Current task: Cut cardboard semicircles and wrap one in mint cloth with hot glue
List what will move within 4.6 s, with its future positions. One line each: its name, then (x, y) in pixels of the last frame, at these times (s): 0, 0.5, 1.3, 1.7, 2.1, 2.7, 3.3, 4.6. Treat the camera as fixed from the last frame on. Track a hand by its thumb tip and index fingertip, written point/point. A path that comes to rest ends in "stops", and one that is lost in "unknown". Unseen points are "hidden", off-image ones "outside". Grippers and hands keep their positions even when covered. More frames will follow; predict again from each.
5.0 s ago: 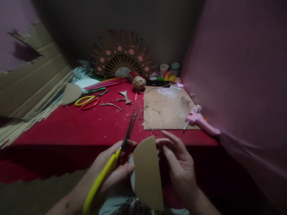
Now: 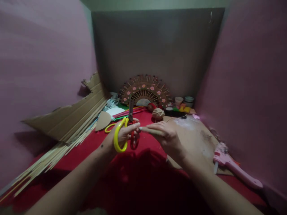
large yellow and red scissors: (128, 124) (138, 118) (136, 120) (135, 121) (137, 123) stops
cardboard semicircle: (150, 130) (153, 127) (151, 129) (151, 129) (153, 130) (155, 129) (158, 125) (157, 125)
left hand: (142, 124)/(139, 122) (149, 123)/(147, 118) (145, 126)/(144, 119) (145, 126)/(144, 119) (145, 124)/(147, 123) (147, 128)/(148, 126) (150, 131)/(150, 128) (149, 131)/(149, 124)
right hand: (151, 131)/(146, 126) (154, 125)/(151, 123) (160, 121)/(151, 122) (160, 121)/(152, 122) (163, 120)/(155, 121) (152, 131)/(148, 130) (153, 128)/(149, 129) (156, 127)/(153, 127)

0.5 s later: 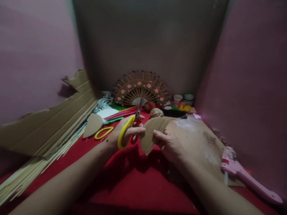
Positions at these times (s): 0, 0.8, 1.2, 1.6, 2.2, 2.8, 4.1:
large yellow and red scissors: (134, 122) (131, 124) (131, 125) (132, 127) (134, 129) stops
cardboard semicircle: (152, 133) (149, 134) (149, 134) (151, 135) (154, 134) (158, 129) (157, 130)
left hand: (147, 129)/(145, 121) (142, 132)/(141, 122) (142, 132)/(141, 122) (142, 129)/(145, 126) (145, 133)/(146, 131) (148, 138)/(149, 132) (148, 138)/(147, 129)
right hand: (153, 130)/(149, 127) (160, 124)/(149, 125) (160, 124)/(151, 126) (163, 123)/(154, 124) (151, 137)/(146, 135) (152, 134)/(147, 134) (155, 132)/(152, 131)

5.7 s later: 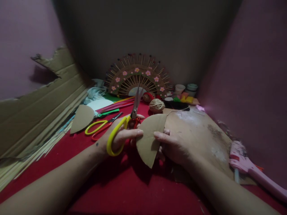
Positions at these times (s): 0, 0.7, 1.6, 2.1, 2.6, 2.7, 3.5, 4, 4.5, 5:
large yellow and red scissors: (130, 122) (131, 121) (136, 128) (128, 119) (131, 121) (132, 122) (134, 129) (135, 130) (133, 132) (132, 133)
cardboard semicircle: (150, 137) (151, 137) (147, 152) (148, 135) (152, 136) (153, 136) (166, 120) (166, 121) (165, 122) (164, 123)
left hand: (145, 131)/(147, 118) (144, 130)/(149, 123) (146, 142)/(144, 149) (138, 125)/(144, 118) (145, 134)/(145, 119) (146, 131)/(144, 120) (136, 131)/(135, 131) (136, 133)/(135, 132) (134, 134)/(134, 134) (132, 135)/(130, 137)
right hand: (154, 134)/(146, 138) (163, 128)/(151, 125) (156, 139)/(153, 127) (159, 129)/(159, 121) (153, 138)/(148, 132) (154, 136)/(149, 131) (166, 121)/(168, 112) (165, 121)/(167, 112) (165, 123)/(166, 112) (164, 123)/(165, 114)

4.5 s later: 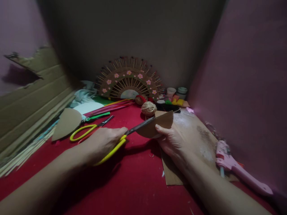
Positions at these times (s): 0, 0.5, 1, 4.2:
large yellow and red scissors: (124, 136) (123, 138) (116, 127) hidden
cardboard semicircle: (156, 125) (155, 126) (141, 140) (151, 128)
left hand: (124, 139)/(125, 139) (123, 139)/(121, 142) (133, 125)/(129, 134) unknown
right hand: (156, 126)/(157, 115) (155, 126)/(156, 117) (142, 141)/(135, 127) (156, 123)/(158, 114)

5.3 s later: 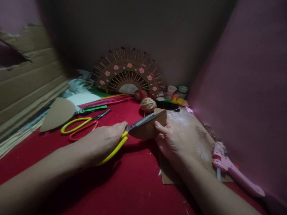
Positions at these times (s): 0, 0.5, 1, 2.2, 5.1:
large yellow and red scissors: (126, 133) (125, 134) (118, 119) (115, 123) (110, 134)
cardboard semicircle: (149, 127) (148, 128) (153, 132) (153, 136) (148, 140)
left hand: (126, 138)/(126, 135) (123, 141)/(122, 140) (126, 124)/(120, 126) (116, 125)/(112, 123) (107, 90)/(104, 87)
right hand: (155, 121)/(157, 114) (154, 123)/(156, 116) (157, 120)/(159, 115) (152, 123)/(152, 120) (146, 126)/(144, 127)

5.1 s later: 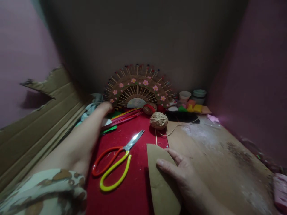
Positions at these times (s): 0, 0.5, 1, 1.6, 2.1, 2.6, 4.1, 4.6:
large yellow and red scissors: (122, 154) (122, 154) (122, 154) (122, 154) (127, 155) (96, 154) (86, 156) (86, 156)
cardboard semicircle: (161, 179) (163, 181) (163, 185) (155, 160) (157, 164) (156, 163) (143, 150) (143, 146)
right hand: (157, 159)/(155, 155) (157, 160)/(155, 156) (157, 158)/(155, 152) (157, 174)/(150, 161) (156, 171)/(155, 171) (155, 173)/(153, 178) (147, 159)/(151, 148) (157, 145)/(150, 151)

